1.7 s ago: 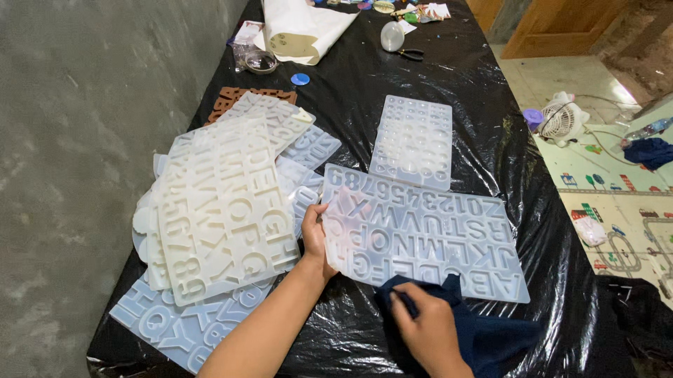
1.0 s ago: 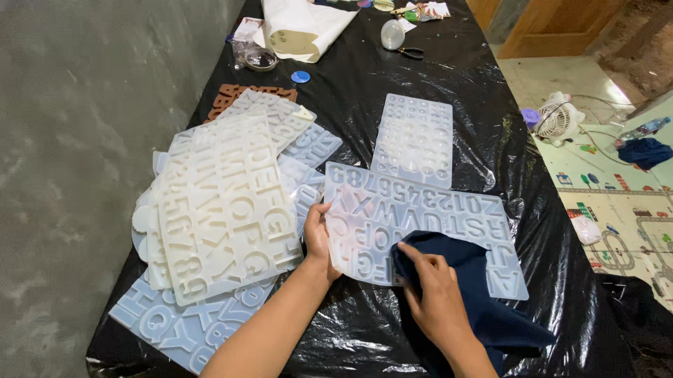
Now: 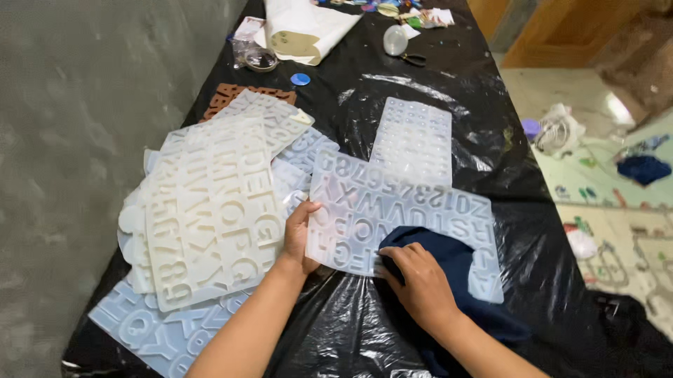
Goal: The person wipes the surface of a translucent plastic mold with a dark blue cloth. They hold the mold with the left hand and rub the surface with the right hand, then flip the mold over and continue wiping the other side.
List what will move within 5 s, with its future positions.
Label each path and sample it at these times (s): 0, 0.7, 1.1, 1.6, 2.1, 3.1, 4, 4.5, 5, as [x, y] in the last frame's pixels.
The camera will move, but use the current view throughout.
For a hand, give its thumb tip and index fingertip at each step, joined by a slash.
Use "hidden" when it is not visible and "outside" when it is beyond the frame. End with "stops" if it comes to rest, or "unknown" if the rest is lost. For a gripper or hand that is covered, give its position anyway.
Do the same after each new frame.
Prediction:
translucent alphabet and number mold: [405, 220] [406, 224] [406, 223] [405, 221] [402, 220] [411, 224] [401, 211] [397, 213] [396, 208]
dark blue wiping cloth: [452, 286] [451, 266] [458, 270] [454, 268] [465, 268] [497, 262] [497, 247] [474, 202] [474, 202]
left hand: [319, 205]/[338, 192] [321, 209]/[338, 187] [316, 212]/[331, 194] [323, 211]/[338, 191] [319, 216]/[332, 188] [336, 226]/[336, 205] [329, 217]/[325, 195] stops
right hand: [377, 271]/[381, 254] [385, 266]/[395, 267] [388, 269]/[396, 276] [387, 273]/[374, 266] [390, 269]/[388, 267] [486, 220]/[504, 223] [502, 206]/[509, 193] [466, 157]/[470, 156] [443, 131]/[450, 133]

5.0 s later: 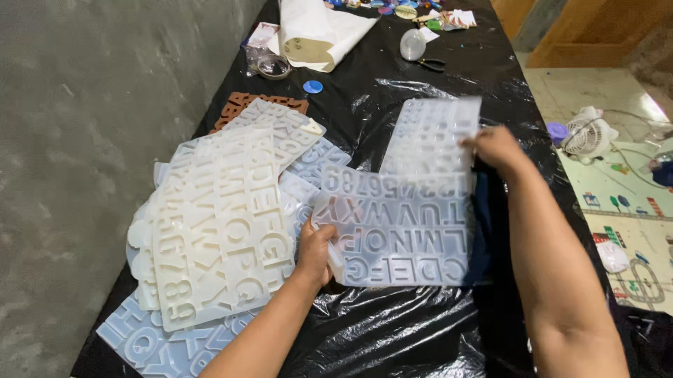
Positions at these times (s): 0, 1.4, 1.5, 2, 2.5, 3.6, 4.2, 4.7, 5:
dark blue wiping cloth: [484, 231] [497, 283] [485, 280] [489, 278] [503, 271] [498, 278] [510, 269] [510, 275] [511, 282]
left hand: [340, 236]/[338, 209] [333, 227]/[337, 222] [332, 227]/[332, 226] [327, 228]/[335, 216] [327, 221]/[336, 218] [323, 223]/[331, 214] stops
right hand: [461, 143]/[468, 145] [404, 258]/[409, 252] [392, 281]/[393, 256] [396, 282]/[413, 267] [455, 266]/[457, 256] [444, 298]/[420, 281] [443, 284]/[446, 257] [435, 295]/[439, 274] [449, 291]/[438, 279]

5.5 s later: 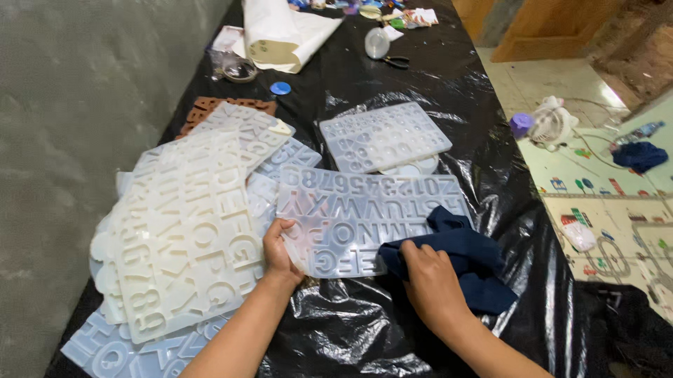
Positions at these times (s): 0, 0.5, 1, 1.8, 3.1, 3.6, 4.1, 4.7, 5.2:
dark blue wiping cloth: [461, 258] [458, 255] [463, 253] [484, 242] [481, 252] [474, 253] [469, 254] [495, 237] [488, 240]
right hand: [413, 278]/[408, 265] [400, 286]/[408, 271] [414, 253]/[418, 233] [462, 239]/[461, 216] [423, 272]/[437, 270] [432, 288]/[431, 283] [415, 288]/[425, 280] [502, 237]/[501, 231] [447, 289]/[439, 258]

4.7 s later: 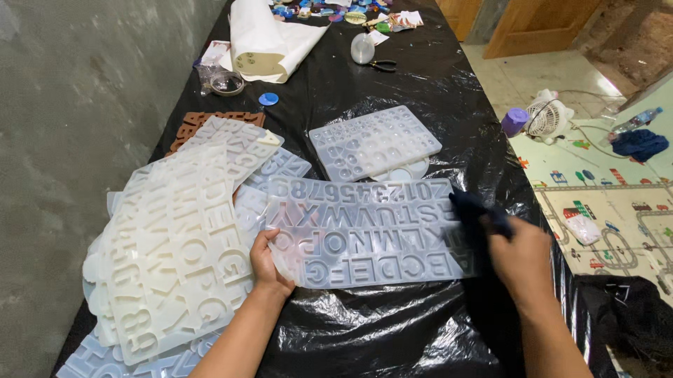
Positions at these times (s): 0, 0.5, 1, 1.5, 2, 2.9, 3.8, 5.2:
dark blue wiping cloth: [486, 236] [479, 240] [481, 243] [480, 243] [490, 248] [485, 248] [504, 248] [498, 261]
right hand: [492, 236]/[491, 230] [440, 292]/[430, 261] [447, 276]/[431, 270] [455, 285]/[443, 275] [444, 287]/[454, 271] [434, 283]/[441, 253] [485, 277]/[494, 247] [487, 296]/[483, 264]

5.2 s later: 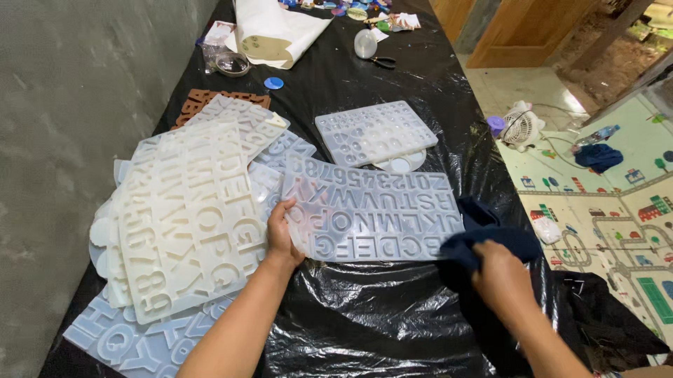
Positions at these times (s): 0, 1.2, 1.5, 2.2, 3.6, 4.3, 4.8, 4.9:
translucent alphabet and number mold: [373, 213] [378, 213] [383, 224] [398, 236] [374, 223] [385, 236] [376, 213] [382, 211]
dark blue wiping cloth: [489, 244] [441, 190] [534, 193] [380, 179] [440, 211] [390, 198] [455, 186] [476, 192]
left hand: [295, 200]/[310, 189] [310, 218]/[308, 181] [308, 201]/[312, 186] [336, 214]/[342, 205] [311, 225]/[310, 177] [341, 218]/[364, 198] [332, 192]/[353, 166] [342, 186]/[371, 160]
right hand: [478, 274]/[475, 247] [456, 199]/[474, 187] [540, 145]/[552, 140] [363, 179]/[363, 174] [435, 199]/[439, 186] [397, 167]/[397, 151] [476, 145]/[475, 157] [500, 148]/[521, 132]

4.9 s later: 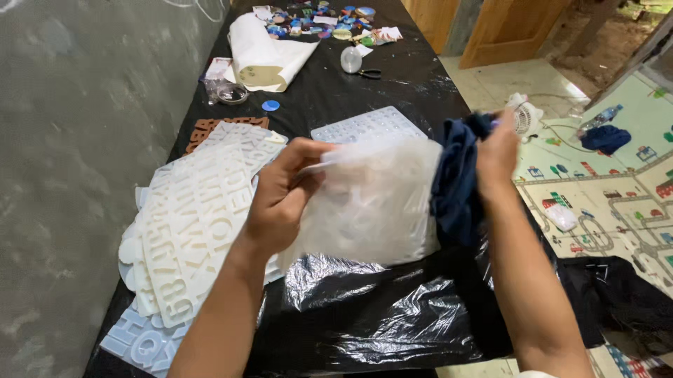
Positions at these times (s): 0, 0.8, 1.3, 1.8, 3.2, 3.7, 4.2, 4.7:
translucent alphabet and number mold: [368, 202] [406, 192] [384, 232] [396, 235] [414, 231] [417, 239] stops
dark blue wiping cloth: [460, 178] [504, 198] [476, 234] [542, 186] [395, 227] [399, 236] [387, 230] [386, 231]
left hand: [318, 175]/[339, 150] [339, 191]/[343, 192] [315, 259]/[333, 265] [317, 263]/[330, 270] [323, 231]/[326, 215] [330, 230]/[338, 223] [332, 236]/[334, 221] [321, 233]/[330, 224]
right hand: [475, 135]/[490, 118] [477, 209]/[479, 180] [492, 229]/[473, 205] [586, 126]/[599, 131] [348, 259]/[336, 235] [343, 251]/[345, 245] [337, 252]/[327, 222] [346, 244]/[334, 213]

